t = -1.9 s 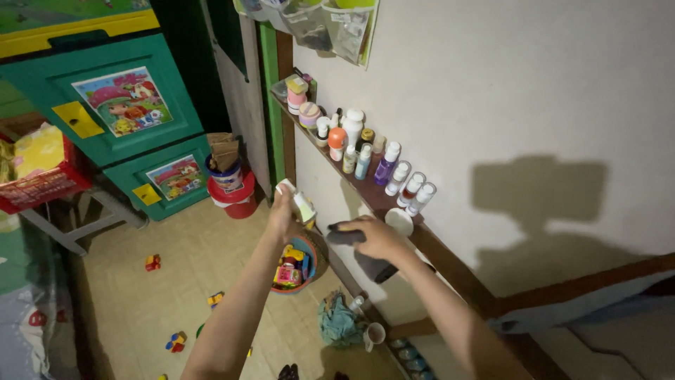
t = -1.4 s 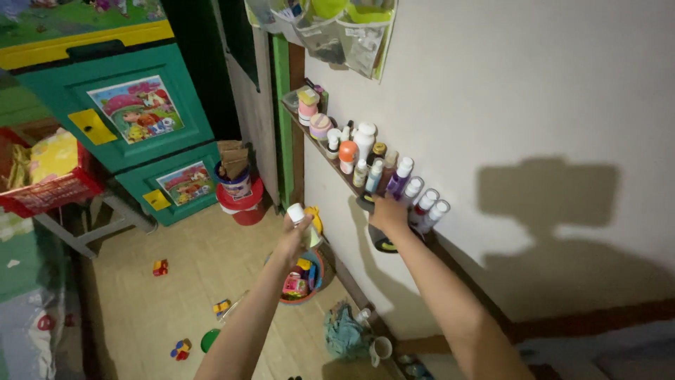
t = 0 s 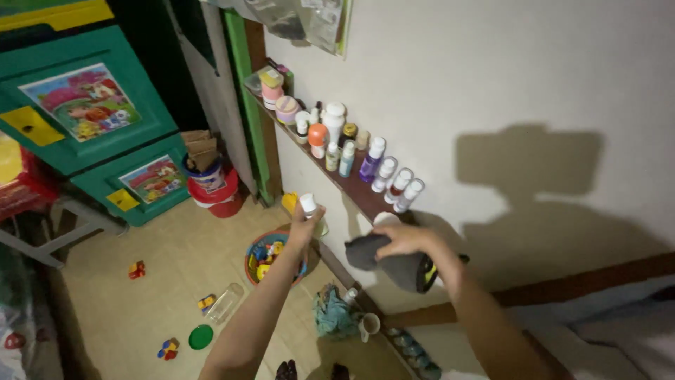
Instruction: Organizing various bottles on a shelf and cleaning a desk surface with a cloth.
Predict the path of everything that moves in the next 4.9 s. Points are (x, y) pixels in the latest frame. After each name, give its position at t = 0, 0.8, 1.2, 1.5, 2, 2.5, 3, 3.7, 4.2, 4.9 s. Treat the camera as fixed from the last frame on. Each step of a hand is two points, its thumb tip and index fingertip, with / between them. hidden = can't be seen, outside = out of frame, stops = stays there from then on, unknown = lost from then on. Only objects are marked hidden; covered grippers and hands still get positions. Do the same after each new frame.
dark gray and yellow cloth: (392, 263) (408, 272) (434, 269) (432, 271) (418, 283) (416, 286) (386, 264) (356, 244) (356, 251) (343, 228)
pale green bottle with white cap: (313, 213) (377, 236) (401, 240) (399, 239) (388, 212) (394, 206) (388, 209) stops
round white container: (386, 221) (404, 223) (429, 225) (424, 227) (426, 232) stops
pair of small green and blue spray bottles: (340, 157) (340, 157) (340, 157) (340, 157) (340, 157) (340, 157) (340, 157) (345, 163) (344, 165) (296, 168)
left hand: (323, 208)/(315, 200) (381, 244)/(386, 232) (405, 249)/(409, 237) (404, 247)/(406, 226) (395, 219)/(386, 198) (400, 217)/(383, 190) (337, 199)/(334, 183) (348, 158)/(352, 140) (353, 168)/(347, 150) (302, 160)/(290, 146)
right hand: (378, 259)/(369, 238) (405, 266)/(409, 245) (435, 260)/(437, 239) (434, 262)/(450, 254) (416, 272)/(426, 257) (412, 277)/(413, 256) (378, 257)/(382, 233) (346, 240)/(344, 218) (346, 246)/(349, 228) (337, 218)/(351, 194)

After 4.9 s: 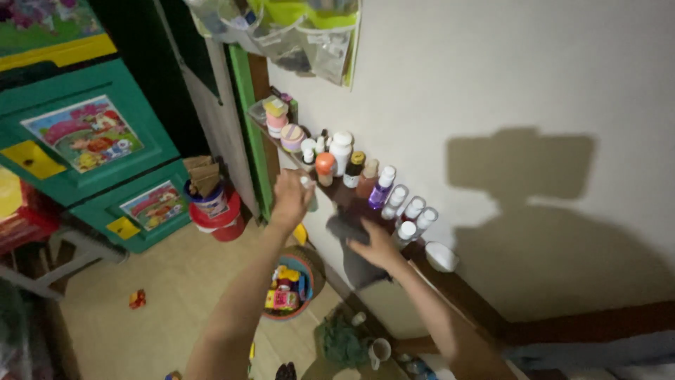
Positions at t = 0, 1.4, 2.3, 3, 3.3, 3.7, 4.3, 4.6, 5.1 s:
dark gray and yellow cloth: (356, 251) (344, 229) (360, 255) (351, 236) (337, 206) (339, 212) (352, 267) (360, 284) (392, 296)
pair of small green and blue spray bottles: (307, 192) (269, 228) (283, 208) (275, 206) (265, 207) (250, 210) (288, 208) (341, 202) (387, 212)
left hand: (314, 186)/(302, 172) (271, 215)/(260, 209) (286, 196)/(275, 187) (279, 194)/(267, 186) (271, 198)/(258, 192) (258, 204)/(245, 197) (292, 196)/(280, 187) (348, 191)/(337, 178) (395, 215)/(391, 198)
right hand: (350, 241)/(363, 217) (337, 225)/(336, 199) (346, 237)/(351, 223) (339, 227)/(332, 203) (332, 206)/(327, 182) (330, 209)/(328, 180) (341, 265)/(329, 250) (349, 281)/(342, 256) (384, 291)/(379, 271)

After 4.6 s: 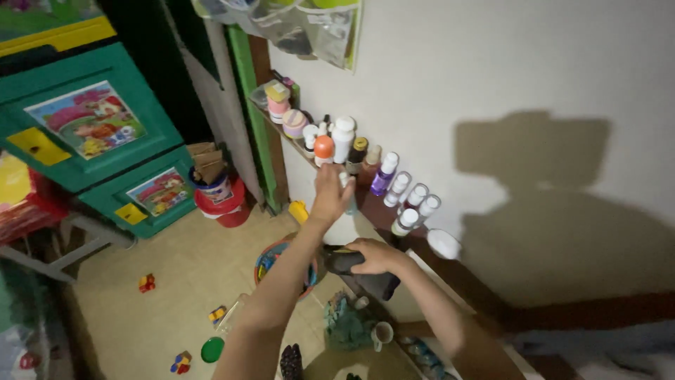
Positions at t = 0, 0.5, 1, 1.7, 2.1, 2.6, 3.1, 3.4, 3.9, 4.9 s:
dark gray and yellow cloth: (365, 274) (397, 286) (403, 278) (401, 276) (385, 274) (362, 261) (362, 259) (344, 240) (285, 196) (277, 5)
pair of small green and blue spray bottles: (346, 192) (393, 204) stops
bottle with round orange cap: (324, 149) (324, 149) (324, 149) (324, 149) (324, 149) (325, 151) (323, 165) (312, 159) (237, 119) outside
left hand: (353, 181)/(342, 168) (401, 205)/(398, 189) (397, 199)/(384, 179) (374, 213)/(372, 196) (357, 198)/(353, 185) (329, 167)/(321, 139) (330, 175)/(318, 150) (322, 166)/(309, 141) (251, 129)/(224, 100) outside
right hand: (354, 272)/(347, 247) (389, 282)/(384, 261) (396, 270)/(401, 235) (393, 267)/(395, 233) (379, 267)/(376, 242) (355, 255)/(351, 239) (354, 252)/(361, 227) (328, 228)/(340, 188) (261, 181)/(277, 127) outside

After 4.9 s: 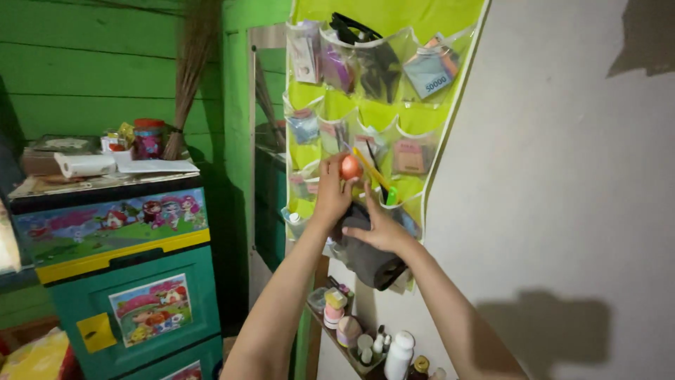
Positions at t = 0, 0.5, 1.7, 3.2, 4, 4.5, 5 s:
dark gray and yellow cloth: (367, 251) (379, 267) outside outside outside outside outside
bottle with round orange cap: (350, 169) (366, 190) hidden hidden hidden hidden hidden
dark bottle with yellow cap: (419, 369) (419, 369) outside outside outside stops
large white bottle: (399, 356) (399, 356) (399, 356) (399, 356) (410, 363) (343, 340) outside
left hand: (356, 179)/(345, 152) (356, 196)/(354, 180) (420, 376)/(424, 361) outside (418, 365)/(410, 339) (348, 339)/(338, 316) outside
right hand: (345, 232)/(371, 178) (360, 255)/(377, 204) outside outside outside outside/(382, 377) outside/(387, 369)

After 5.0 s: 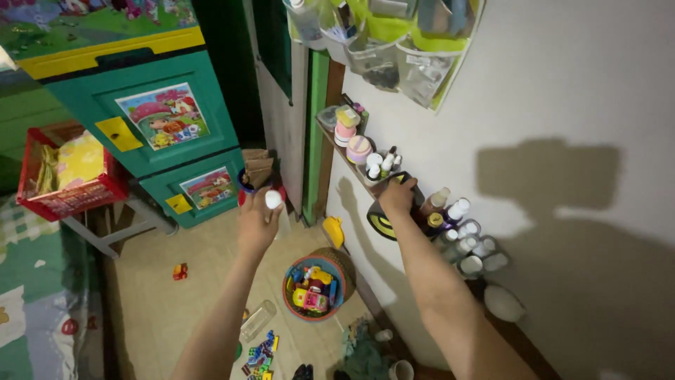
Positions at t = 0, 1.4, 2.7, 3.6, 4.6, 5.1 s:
dark gray and yellow cloth: (389, 211) (383, 222) (384, 221) (396, 273) (397, 271) (391, 256)
large white bottle: (272, 208) (293, 201) (278, 199) (397, 193) (418, 187) (418, 187)
left hand: (281, 206)/(267, 187) (302, 201)/(289, 184) (286, 200)/(274, 180) (403, 192)/(399, 170) (377, 172)/(373, 170) (363, 173)/(361, 180)
right hand: (387, 189)/(395, 181) (373, 216)/(374, 199) (381, 205)/(381, 190) (386, 252)/(394, 232) (385, 253)/(386, 229) (383, 240)/(387, 218)

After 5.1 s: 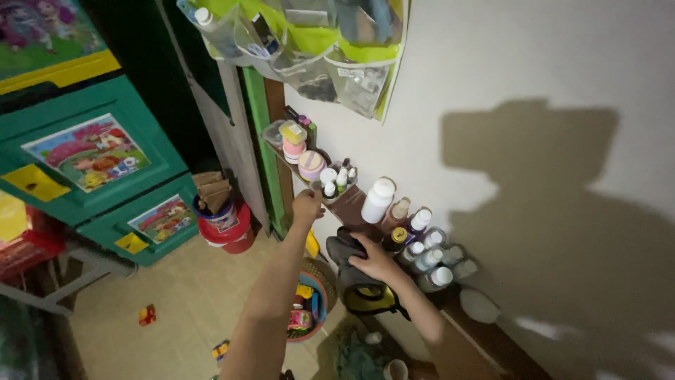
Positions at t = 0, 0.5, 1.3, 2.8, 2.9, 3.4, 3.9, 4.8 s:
dark gray and yellow cloth: (361, 274) (337, 241) (333, 206) (324, 261) (330, 262) (339, 268) (328, 266) (320, 249)
clear tray of small bottles: (335, 183) (285, 194) (224, 209) (310, 193) (324, 193) (345, 193) stops
round pink and purple jar: (311, 165) (311, 165) (311, 165) (311, 165) (311, 165) (311, 165) (311, 165) (286, 168)
left hand: (320, 188)/(320, 195) (267, 196)/(264, 194) (206, 214)/(209, 217) (292, 194)/(292, 202) (306, 194)/(304, 202) (331, 199)/(325, 205) (328, 191)/(303, 194) (302, 183)/(271, 157)
right hand: (349, 259)/(351, 233) (332, 216)/(340, 202) (325, 194)/(331, 173) (312, 258)/(311, 231) (317, 258)/(317, 233) (326, 262)/(327, 240) (314, 258)/(315, 241) (310, 241)/(314, 222)

